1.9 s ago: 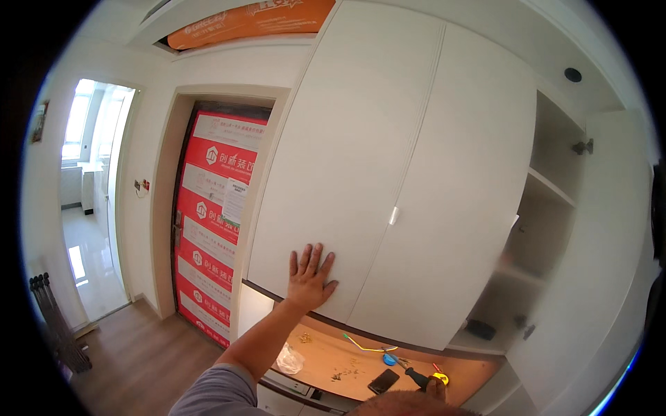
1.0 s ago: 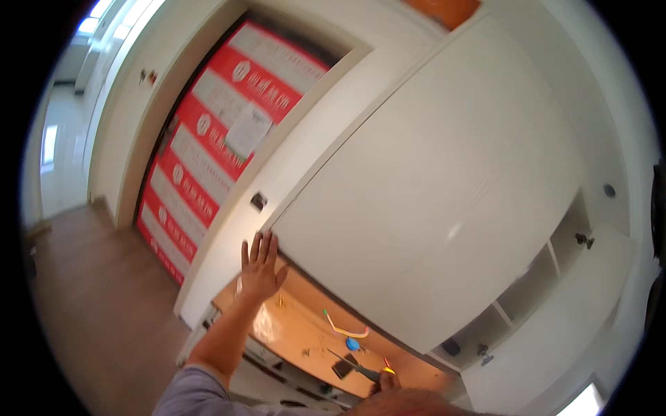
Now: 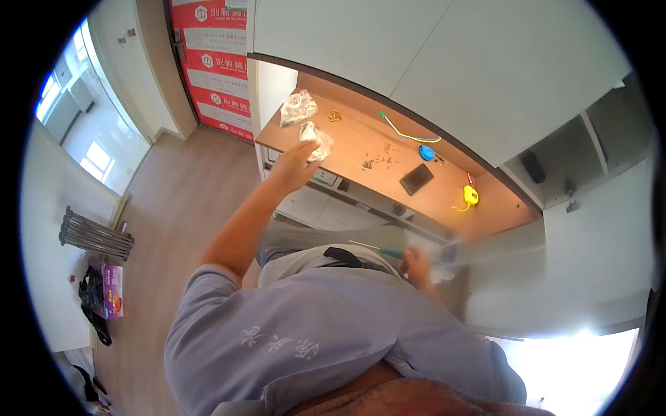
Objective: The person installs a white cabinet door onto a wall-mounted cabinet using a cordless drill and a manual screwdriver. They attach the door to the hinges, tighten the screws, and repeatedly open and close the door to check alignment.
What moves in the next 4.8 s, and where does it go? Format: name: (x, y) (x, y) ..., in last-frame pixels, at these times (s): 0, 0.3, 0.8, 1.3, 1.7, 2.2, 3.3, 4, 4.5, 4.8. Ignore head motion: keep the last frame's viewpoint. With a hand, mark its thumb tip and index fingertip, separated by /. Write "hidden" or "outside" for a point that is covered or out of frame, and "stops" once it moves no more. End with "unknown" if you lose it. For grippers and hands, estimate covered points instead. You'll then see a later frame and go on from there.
teal-handled screwdriver: (387, 252) (395, 252) (402, 255) hidden hidden hidden (397, 252) (491, 216) (515, 178) (507, 179)
left hand: (316, 165)/(316, 146) (375, 132)/(391, 98) (381, 141)/(391, 103) (377, 140)/(387, 102) (376, 139)/(388, 102) (374, 132)/(388, 97) (302, 226)/(297, 215) (265, 258)/(263, 261) (269, 279)/(269, 276) (265, 271)/(263, 271)
right hand: (406, 250)/(406, 248) (415, 254)/(410, 254) (421, 258)/(417, 259) (402, 233)/(400, 232) (396, 228)/(398, 225) (398, 233)/(399, 231) (415, 251)/(415, 249) (511, 199)/(503, 194) (538, 160)/(529, 155) (530, 160)/(524, 156)

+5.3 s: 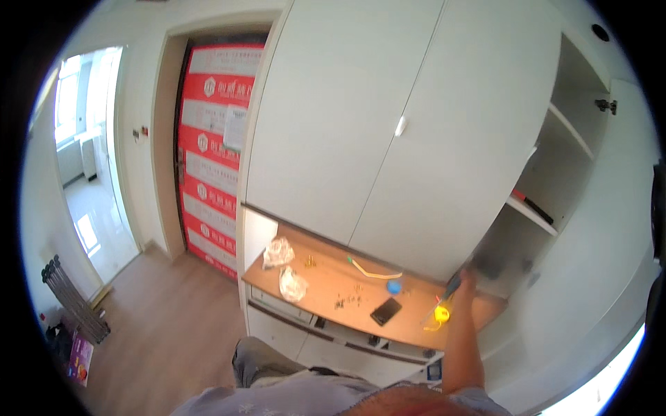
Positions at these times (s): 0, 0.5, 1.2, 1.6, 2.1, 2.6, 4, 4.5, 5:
teal-handled screwdriver: (453, 285) (460, 282) (457, 317) (459, 262) (424, 219) (425, 219) (494, 6) (492, 4) (491, 0)
white cabinet door with sticker tab: (465, 151) (486, 139) (478, 147) (255, 157) (227, 153) (220, 152) (319, 87) (298, 89) (296, 88)
left hand: (237, 385)/(237, 385) (231, 365)/(229, 364) (366, 290)/(375, 295) (326, 342)/(316, 316) (327, 326)/(319, 316) (321, 324)/(309, 314) (334, 325)/(322, 316) (319, 328)/(310, 322) (321, 328)/(311, 322)
right hand: (465, 271)/(460, 269) (474, 263)/(469, 260) (461, 325)/(449, 313) (470, 258)/(469, 242) (443, 228)/(441, 219) (439, 229)/(441, 220) (513, 12)/(511, 11) stops

